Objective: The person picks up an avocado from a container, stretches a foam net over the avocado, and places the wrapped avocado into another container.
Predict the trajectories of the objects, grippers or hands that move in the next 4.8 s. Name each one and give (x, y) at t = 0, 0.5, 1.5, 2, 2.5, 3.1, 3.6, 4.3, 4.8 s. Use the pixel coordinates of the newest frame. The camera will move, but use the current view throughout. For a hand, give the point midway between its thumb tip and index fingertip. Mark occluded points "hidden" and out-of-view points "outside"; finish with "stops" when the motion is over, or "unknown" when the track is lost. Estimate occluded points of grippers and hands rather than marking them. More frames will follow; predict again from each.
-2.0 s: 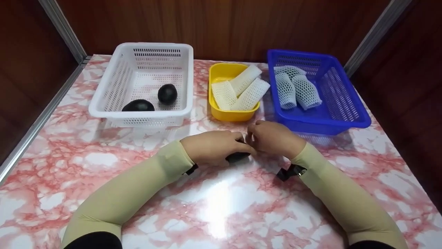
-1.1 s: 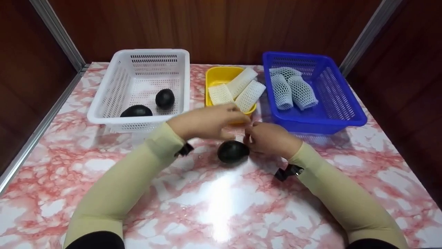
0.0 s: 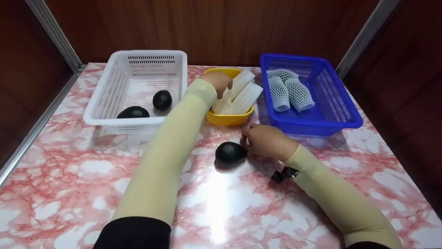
white foam net: (221, 103) (221, 97) (220, 84) (225, 73) (214, 114) (196, 158) (196, 164) (197, 161) (201, 162)

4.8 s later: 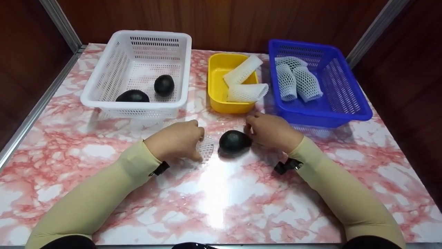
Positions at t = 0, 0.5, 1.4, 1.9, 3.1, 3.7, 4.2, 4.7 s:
dark avocado: (235, 142) (235, 142) (235, 142) (235, 142) (231, 142) (231, 132) (224, 130) (228, 132)
white foam net: (205, 148) (205, 140) (206, 142) (207, 141) (208, 141) (208, 140) (212, 143) (213, 136)
left hand: (202, 148) (208, 134) (203, 139) (209, 139) (210, 139) (210, 138) (220, 139) (226, 134)
right hand: (252, 130) (251, 130) (253, 130) (252, 129) (226, 144) (228, 131) (225, 128) (230, 130)

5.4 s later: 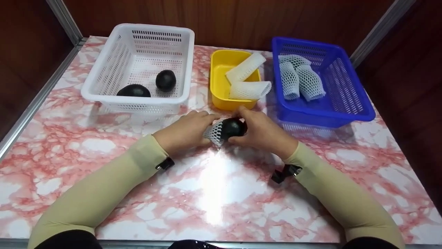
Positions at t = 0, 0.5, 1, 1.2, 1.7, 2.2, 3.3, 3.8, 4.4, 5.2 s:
white foam net: (214, 133) (216, 131) (218, 131) (219, 132) (217, 131) (219, 132) (220, 129) (222, 131) (223, 124) (224, 130)
left hand: (221, 130) (221, 133) (233, 132) (234, 132) (220, 137) (227, 135) (223, 134) (230, 133) (223, 128) (230, 133)

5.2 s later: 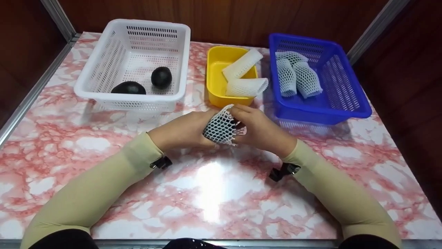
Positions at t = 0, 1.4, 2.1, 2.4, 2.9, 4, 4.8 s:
dark avocado: (220, 128) (217, 113) (220, 129) (226, 125) (241, 109) (249, 97) (232, 118)
white foam net: (220, 127) (222, 112) (221, 129) (225, 125) (238, 108) (249, 96) (228, 118)
left hand: (226, 130) (225, 113) (229, 128) (225, 129) (222, 140) stops
right hand: (232, 125) (247, 100) (221, 132) (228, 124) (244, 101) (255, 85) (232, 122)

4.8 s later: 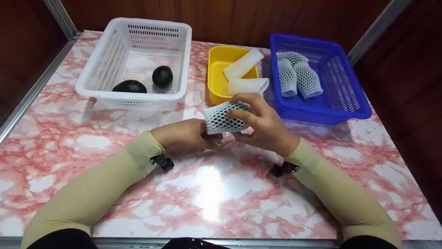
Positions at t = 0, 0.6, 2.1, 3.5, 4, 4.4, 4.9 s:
dark avocado: (233, 118) (250, 95) (297, 96) stops
white foam net: (229, 118) (247, 95) (295, 96) (301, 98) stops
left hand: (222, 141) (223, 142) (223, 142) (223, 143) (223, 144) (221, 133) (203, 50)
right hand: (233, 121) (254, 94) (293, 92) (248, 108) (231, 138) (234, 141) (235, 143)

